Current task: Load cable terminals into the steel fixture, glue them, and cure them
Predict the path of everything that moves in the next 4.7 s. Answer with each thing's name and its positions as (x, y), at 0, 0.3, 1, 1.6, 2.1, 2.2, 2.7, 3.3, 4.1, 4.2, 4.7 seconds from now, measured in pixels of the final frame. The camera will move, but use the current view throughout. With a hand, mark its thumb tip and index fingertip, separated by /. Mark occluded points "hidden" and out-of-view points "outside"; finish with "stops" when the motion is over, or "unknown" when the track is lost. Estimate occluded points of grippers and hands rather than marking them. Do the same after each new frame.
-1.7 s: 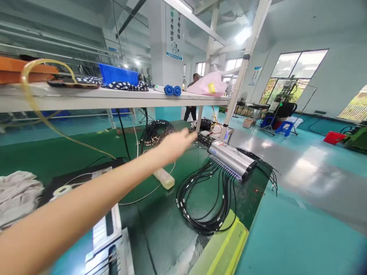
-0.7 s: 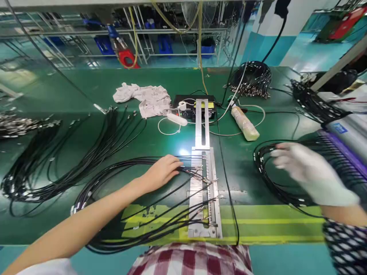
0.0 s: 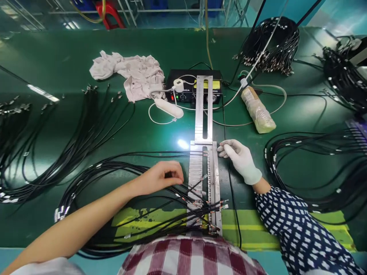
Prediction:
black cable with metal terminal: (163, 177) (154, 157) (156, 157) (159, 157) (160, 158) hidden hidden hidden hidden hidden hidden
left hand: (185, 179)/(181, 183) (188, 161)/(188, 160) (188, 157)/(195, 158) (185, 160)/(196, 158) (196, 160)/(202, 159) (190, 173)/(195, 170) (186, 164)/(188, 162) (186, 160)/(194, 162) (185, 164)/(194, 162) (183, 165)/(193, 161) (175, 191)/(174, 194)
right hand: (223, 144)/(220, 145) (227, 152)/(223, 153) (226, 153)/(222, 152) (223, 157)/(216, 156) (225, 158)/(218, 157) (225, 163)/(218, 161) (224, 164)/(218, 163) (223, 164)/(218, 163) (223, 163)/(218, 163) (223, 163)/(218, 162) (224, 168)/(219, 167)

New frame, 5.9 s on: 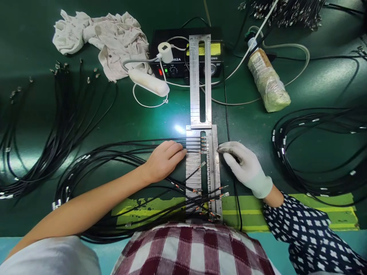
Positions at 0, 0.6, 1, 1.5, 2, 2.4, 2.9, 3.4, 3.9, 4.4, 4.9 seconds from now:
black cable with metal terminal: hidden hidden hidden hidden hidden hidden hidden (139, 183) (142, 180) (140, 165) (142, 163)
left hand: (182, 155)/(188, 153) (183, 158)/(194, 155) (180, 167)/(188, 161) (181, 160)/(180, 162) (191, 160)/(196, 161) (185, 161)/(196, 156) (188, 159)/(202, 156) (185, 170)/(190, 165) (178, 168)/(181, 167) (174, 162)/(189, 160) (177, 165)/(190, 161)
right hand: (225, 153)/(219, 153) (225, 153)/(219, 153) (226, 153)/(219, 153) (225, 153)/(219, 153) (224, 153)/(219, 153) (224, 153)/(219, 153) (226, 153)/(218, 153) (208, 174)/(199, 169) (207, 213)/(203, 211) (223, 159)/(219, 161) (222, 159)/(218, 160)

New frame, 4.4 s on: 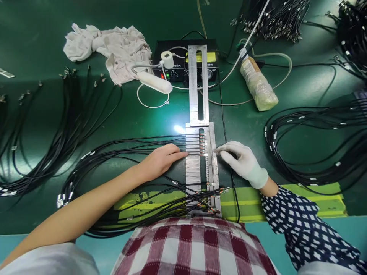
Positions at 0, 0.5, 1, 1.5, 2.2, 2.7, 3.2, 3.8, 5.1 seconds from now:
black cable with metal terminal: hidden hidden hidden hidden hidden hidden (161, 221) (152, 172) (168, 161)
left hand: (175, 156)/(189, 155) (178, 159)/(190, 156) (180, 183)/(183, 178) (173, 184)/(179, 182) (178, 159)/(191, 159) (175, 164)/(189, 159) (188, 201)/(189, 203) (167, 170)/(168, 170) (177, 166)/(194, 164)

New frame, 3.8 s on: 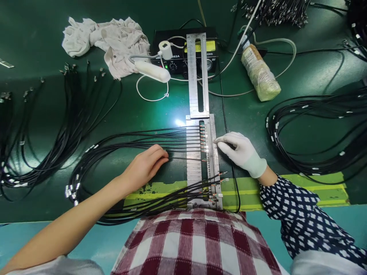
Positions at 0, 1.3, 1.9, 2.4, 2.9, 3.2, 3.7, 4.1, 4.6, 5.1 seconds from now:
bundle of black cables with terminals: (89, 164) (89, 164) (89, 164) (95, 192) (101, 158) (91, 153) stops
black cable with metal terminal: (152, 159) (167, 147) (161, 165) (125, 174) (125, 174) (125, 174) (125, 174) (141, 145) (138, 149) hidden
black cable with metal terminal: hidden hidden hidden hidden hidden hidden hidden hidden (158, 169) (151, 160)
left hand: (168, 161)/(169, 161) (178, 157)/(194, 155) (195, 158)/(205, 155) (167, 218)/(164, 184) (144, 176)/(141, 168) (180, 169)/(179, 174) (177, 163)/(177, 168) (182, 140)/(193, 134) (186, 167)/(188, 164) (178, 151)/(190, 151)
right hand: (218, 142)/(215, 145) (218, 143)/(214, 145) (208, 137)/(213, 132) (212, 121)/(213, 118) (218, 130)/(216, 122) (221, 132)/(218, 124) (222, 128)/(218, 124) (220, 129)/(217, 126) (221, 137)/(218, 134) (221, 135)/(217, 133)

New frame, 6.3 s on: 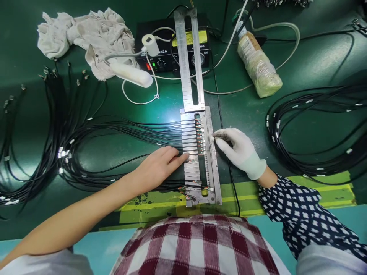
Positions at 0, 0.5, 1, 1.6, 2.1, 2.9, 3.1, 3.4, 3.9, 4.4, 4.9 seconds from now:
left hand: (175, 160)/(186, 154) (173, 164)/(186, 155) (182, 163)/(192, 160) (185, 166)/(195, 160) (189, 161)/(203, 157) (185, 167)/(192, 165) (186, 167)/(195, 164) (187, 169)/(195, 164) (182, 179)/(189, 172) (170, 173)/(184, 168) (174, 173)/(188, 166)
right hand: (217, 139)/(214, 137) (217, 138)/(214, 138) (217, 139)/(213, 138) (217, 139)/(213, 138) (218, 141)/(213, 140) (218, 147)/(215, 147) (217, 147)/(215, 147) (216, 147)/(214, 146) (217, 151)/(214, 151) stops

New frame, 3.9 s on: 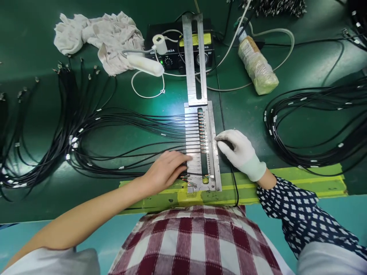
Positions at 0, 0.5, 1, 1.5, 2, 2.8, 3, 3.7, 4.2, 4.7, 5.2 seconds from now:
black cable with metal terminal: hidden hidden hidden hidden hidden hidden hidden hidden hidden (142, 188) (150, 173)
left hand: (185, 166)/(191, 160) (173, 160)/(187, 156) (177, 159)/(190, 155) (176, 158)/(190, 155) (175, 167)/(181, 160) (188, 164)/(195, 160) (188, 164)/(196, 159) (185, 164)/(194, 161) (179, 165)/(192, 160) (172, 188)/(175, 186) (182, 168)/(191, 165)

